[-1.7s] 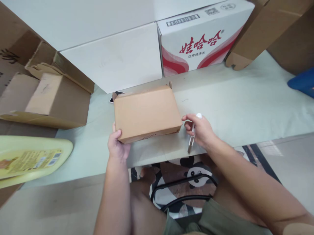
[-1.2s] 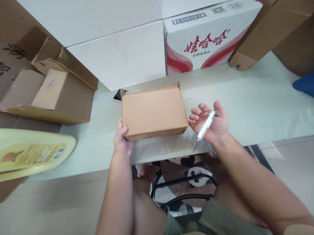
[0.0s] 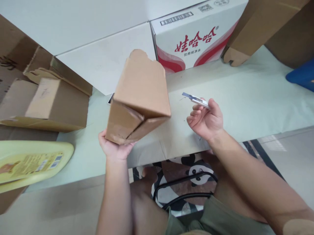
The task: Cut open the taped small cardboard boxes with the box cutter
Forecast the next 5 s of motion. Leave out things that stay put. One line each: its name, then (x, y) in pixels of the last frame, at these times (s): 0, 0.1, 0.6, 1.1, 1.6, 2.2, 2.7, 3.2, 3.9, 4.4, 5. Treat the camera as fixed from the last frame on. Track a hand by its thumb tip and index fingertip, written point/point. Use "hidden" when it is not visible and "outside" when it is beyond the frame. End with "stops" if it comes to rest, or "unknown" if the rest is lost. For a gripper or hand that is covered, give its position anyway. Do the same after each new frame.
small brown cardboard box: (139, 98) (135, 98) (124, 87) (132, 87) (136, 87) (132, 90) (129, 90) (121, 89) (127, 88) stops
white box cutter: (199, 101) (194, 101) (183, 133) (172, 139) (168, 140) (164, 140) (158, 144) (157, 158) (164, 144) (167, 141) (167, 143)
left hand: (106, 126)/(119, 118) (106, 126)/(120, 116) (113, 126)/(128, 116) (122, 127)/(135, 115) (127, 129)/(138, 116) (125, 130)/(137, 117) (121, 128)/(136, 117) (111, 130)/(130, 119) (114, 129)/(133, 116) stops
right hand: (207, 93)/(196, 101) (204, 95)/(197, 102) (175, 138)/(176, 132) (165, 145)/(162, 140) (161, 144)/(160, 139) (155, 151)/(156, 141) (149, 160)/(154, 145) (148, 170)/(149, 159) (157, 155)/(158, 144) (160, 150)/(161, 142) (160, 152)/(161, 142)

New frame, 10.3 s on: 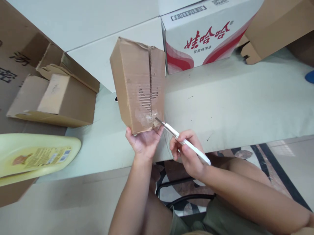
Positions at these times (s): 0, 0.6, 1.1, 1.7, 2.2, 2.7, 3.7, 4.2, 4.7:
small brown cardboard box: (139, 84) (143, 84) (144, 84) (142, 85) (138, 85) (138, 84) (140, 85) (148, 85) (149, 88)
white box cutter: (185, 142) (182, 139) (180, 139) (178, 137) (175, 142) (179, 140) (177, 139) (174, 147) (178, 146)
right hand: (183, 145)/(179, 144) (182, 144)/(174, 138) (177, 142)/(170, 138) (175, 140)/(170, 136) (172, 145)/(166, 141) (178, 143)/(171, 139) (174, 142)/(167, 138) (166, 150)/(165, 146) (170, 150)/(167, 147)

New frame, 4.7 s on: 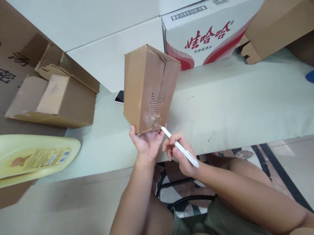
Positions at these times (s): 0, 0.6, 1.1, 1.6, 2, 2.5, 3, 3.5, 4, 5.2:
small brown cardboard box: (150, 88) (148, 87) (147, 87) (144, 87) (140, 87) (145, 88) (160, 92) (176, 92) (168, 96) (168, 99)
white box cutter: (179, 146) (181, 148) (184, 141) (180, 144) (177, 150) (187, 143) (210, 116) (220, 109) (199, 115) (195, 119)
left hand: (132, 122)/(144, 114) (130, 123)/(143, 116) (130, 122)/(143, 115) (127, 123)/(143, 115) (125, 124)/(140, 116) (127, 124)/(141, 117) (143, 124)/(149, 114) (159, 127)/(153, 114) (158, 124)/(146, 113) unknown
right hand: (171, 150)/(168, 147) (174, 151)/(169, 147) (177, 145)/(174, 141) (173, 146)/(169, 144) (170, 153)/(167, 151) (177, 141)/(177, 145) (199, 114)/(202, 113) (204, 106)/(214, 104) (184, 121)/(187, 117) (181, 124)/(183, 119)

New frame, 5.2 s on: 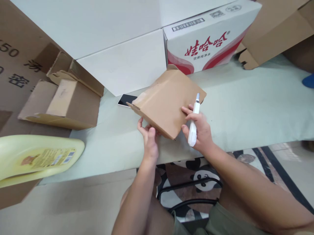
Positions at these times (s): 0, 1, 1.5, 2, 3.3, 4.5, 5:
small brown cardboard box: (169, 102) (163, 107) (161, 107) (164, 106) (166, 109) (164, 110) (163, 110)
white box cutter: (195, 121) (196, 124) (199, 117) (198, 118) (200, 117) (197, 118) (197, 118)
right hand: (181, 126)/(183, 122) (184, 128)/(187, 123) (186, 117)/(192, 113) (187, 116)/(193, 113) (187, 116)/(194, 113) (185, 117)/(191, 115) (184, 118)/(190, 115)

